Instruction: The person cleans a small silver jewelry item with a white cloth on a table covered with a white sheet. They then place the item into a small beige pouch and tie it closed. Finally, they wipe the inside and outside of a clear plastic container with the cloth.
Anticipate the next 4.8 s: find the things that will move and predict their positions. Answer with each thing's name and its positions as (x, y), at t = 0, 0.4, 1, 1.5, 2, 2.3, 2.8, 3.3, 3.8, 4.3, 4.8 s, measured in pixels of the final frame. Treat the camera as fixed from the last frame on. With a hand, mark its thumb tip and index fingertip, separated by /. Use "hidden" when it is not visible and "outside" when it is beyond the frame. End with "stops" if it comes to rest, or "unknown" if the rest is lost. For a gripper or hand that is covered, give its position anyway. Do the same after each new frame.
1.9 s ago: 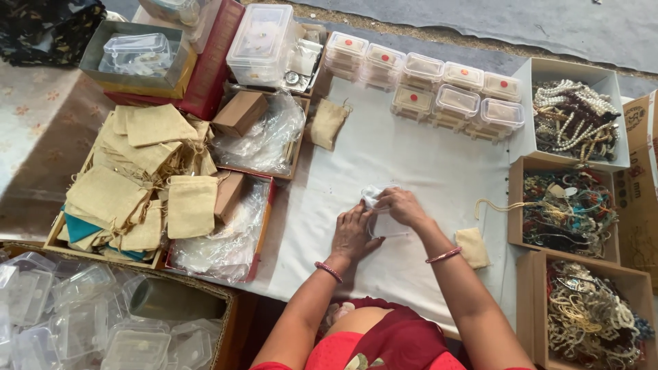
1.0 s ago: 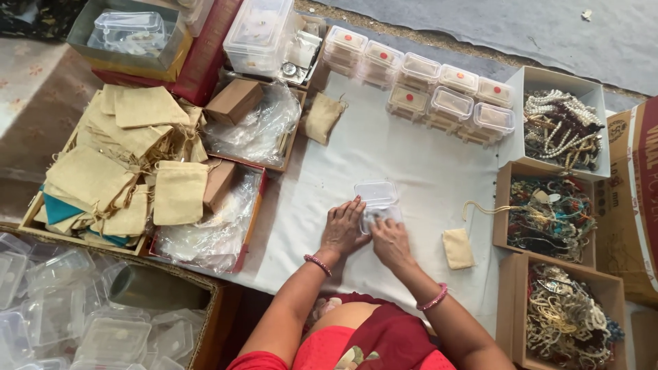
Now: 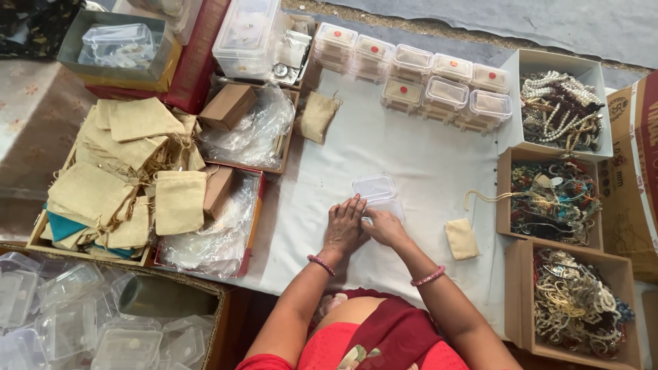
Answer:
white wiping cloth: (368, 219) (432, 197) (357, 196) (357, 183) (378, 179) (364, 187) (357, 189) (353, 192) (364, 188) (398, 200) (401, 197)
clear plastic container with hinged lid: (378, 198) (395, 210) (388, 199) (386, 200) (385, 204) (384, 204) (383, 203) (380, 204) (383, 206) (377, 204) (377, 204)
left hand: (371, 233)/(364, 199) (391, 228)/(376, 216) (346, 192)/(359, 202) (353, 193)/(364, 197) (349, 209)/(357, 203) (346, 197)/(359, 197) (340, 195)/(359, 197) (338, 192)/(356, 194) (342, 193)/(359, 197) (359, 200)/(363, 200) (360, 200)/(363, 200)
right hand: (363, 223)/(364, 215) (440, 198)/(437, 187) (356, 215)/(357, 195) (346, 214)/(353, 187) (357, 203)/(372, 179) (354, 217)/(360, 189) (348, 227)/(352, 197) (342, 233)/(346, 200) (349, 228)/(355, 195) (384, 227)/(388, 209) (385, 217)/(392, 200)

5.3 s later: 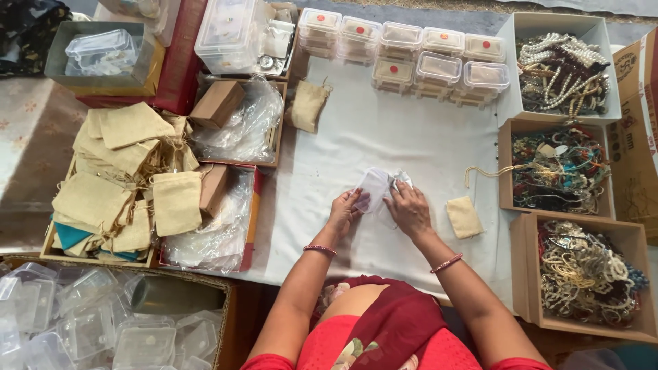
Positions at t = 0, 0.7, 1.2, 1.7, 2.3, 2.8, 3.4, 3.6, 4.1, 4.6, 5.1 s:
white wiping cloth: (400, 183) (402, 188) (388, 209) (409, 191) (393, 207) (401, 185) (380, 199) (379, 200) (384, 197) (404, 188) (388, 194)
right hand: (385, 199)/(393, 188) (391, 208)/(392, 190) (394, 231)/(381, 221) (410, 210)/(406, 195) (394, 225)/(388, 217) (400, 203)/(394, 191) (385, 218)/(373, 209) (385, 212)/(375, 209) (385, 216)/(373, 206) (400, 202)/(398, 199) (387, 214)/(377, 202)

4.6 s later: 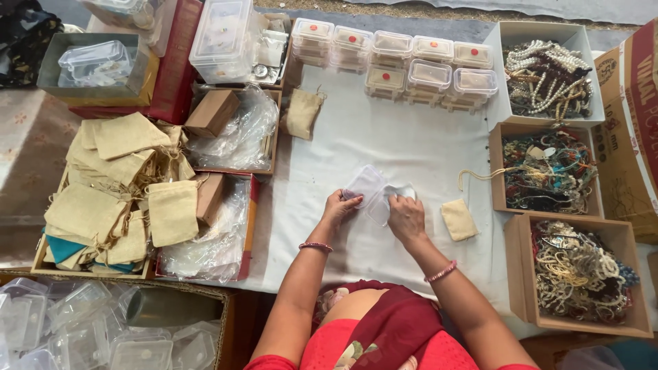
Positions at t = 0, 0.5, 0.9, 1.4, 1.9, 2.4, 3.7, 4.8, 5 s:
white wiping cloth: (399, 193) (383, 199) (390, 214) (352, 187) (355, 176) (369, 167) (356, 163) (376, 204) (389, 191)
left hand: (361, 198)/(355, 194) (360, 198)/(355, 193) (359, 197)/(355, 192) (335, 182)/(351, 190) (327, 179)/(345, 189) (328, 180)/(355, 189) (328, 179)/(349, 188) (347, 189)/(348, 199) (350, 190)/(351, 197)
right hand: (395, 207)/(392, 205) (383, 219)/(372, 208) (401, 226)/(390, 223) (348, 209)/(350, 190) (342, 215)/(345, 185) (369, 181)/(366, 167) (346, 194)/(347, 169) (369, 238)/(365, 214) (378, 216)/(381, 193)

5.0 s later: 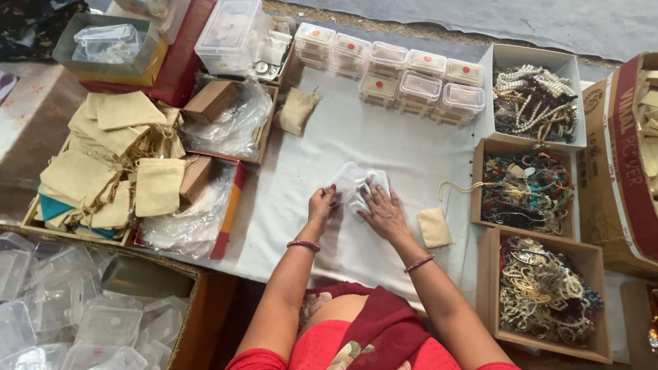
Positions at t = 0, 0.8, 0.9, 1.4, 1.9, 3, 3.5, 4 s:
white wiping cloth: (371, 188) (362, 196) (356, 206) (414, 192) (348, 186) (370, 157) (340, 172) (344, 167)
clear plastic container with hinged lid: (356, 188) (355, 191) (355, 194) (366, 166) (350, 181) (353, 189) (350, 184) (352, 182)
left hand: (335, 185)/(336, 192) (336, 191)/(339, 195) (336, 192)/(338, 196) (361, 187)/(361, 175) (346, 216)/(337, 188) (343, 217)/(339, 190) stops
right hand: (358, 211)/(364, 190) (344, 226)/(351, 201) (348, 236)/(349, 215) (404, 211)/(409, 196) (341, 205)/(345, 197) (363, 160)/(373, 157) (340, 185)/(333, 172) (343, 184)/(334, 171)

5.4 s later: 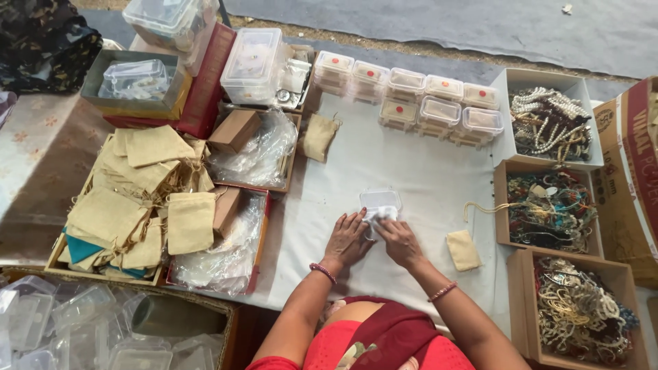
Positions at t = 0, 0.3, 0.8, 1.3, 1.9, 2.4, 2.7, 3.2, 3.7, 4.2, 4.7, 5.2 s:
white wiping cloth: (381, 216) (376, 218) (378, 219) (381, 210) (384, 200) (363, 197) (387, 196) (385, 192) (374, 197) (375, 194) (374, 200) (393, 194)
left hand: (374, 242)/(366, 224) (374, 239)/(368, 217) (376, 241)/(367, 210) (373, 243)/(368, 212) (376, 243)/(369, 214) (376, 239)/(366, 215) (375, 240)/(367, 220) stops
right hand: (388, 236)/(375, 223) (378, 230)/(371, 222) (378, 237)/(368, 229) (376, 234)/(379, 232) (394, 205)/(387, 198) (371, 210)/(360, 201) (392, 207)/(383, 206) (379, 202)/(375, 192) (378, 211)/(365, 207) (377, 207)/(373, 205) (376, 208)/(380, 209) (391, 205)/(390, 206)

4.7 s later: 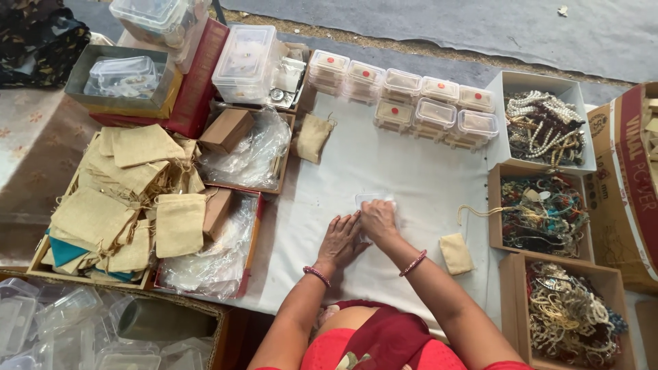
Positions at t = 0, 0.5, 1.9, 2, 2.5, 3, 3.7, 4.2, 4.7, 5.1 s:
white wiping cloth: (368, 202) (388, 197) (368, 205) (383, 203) (369, 203) (367, 202) (367, 203) (364, 202) (375, 201) (389, 203)
right hand: (371, 211)/(374, 212) (385, 208)/(384, 209) (370, 219)/(369, 216) (382, 217)/(382, 215) (369, 218)/(366, 216) (370, 218)/(367, 218) (373, 218)/(368, 217) (364, 219)/(364, 217) (377, 214)/(376, 214) (387, 220)/(383, 216)

